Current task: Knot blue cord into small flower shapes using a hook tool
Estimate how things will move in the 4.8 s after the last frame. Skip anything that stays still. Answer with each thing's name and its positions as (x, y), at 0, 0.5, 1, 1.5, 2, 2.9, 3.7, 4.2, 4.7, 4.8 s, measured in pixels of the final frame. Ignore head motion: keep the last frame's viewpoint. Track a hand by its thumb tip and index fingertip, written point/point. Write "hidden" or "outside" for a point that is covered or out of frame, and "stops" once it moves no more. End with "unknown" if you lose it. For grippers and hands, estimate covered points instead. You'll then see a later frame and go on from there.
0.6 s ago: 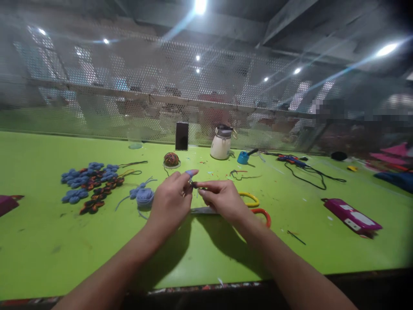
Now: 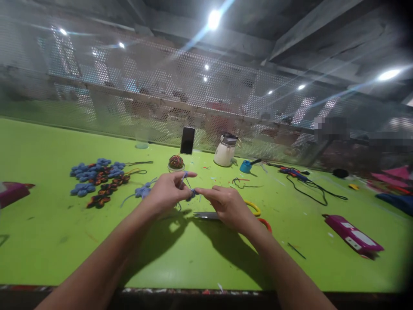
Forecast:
thin crochet hook: (197, 191) (201, 198) (205, 190) (204, 192) (203, 189) (204, 191) (208, 189) (207, 191) stops
left hand: (196, 193)/(196, 175) (192, 195)/(191, 190) (195, 193)/(197, 172) (202, 194)/(197, 170) (199, 194)/(193, 167) (201, 190)/(195, 164) (196, 192)/(195, 169) (194, 193)/(196, 171) (194, 194)/(198, 174) (193, 194)/(198, 174)
right hand: (210, 199)/(195, 190) (210, 206)/(197, 197) (207, 196)/(198, 186) (204, 197)/(196, 188) (200, 195)/(194, 185) (200, 188)/(198, 184) (208, 196)/(202, 188) (209, 197)/(203, 190) stops

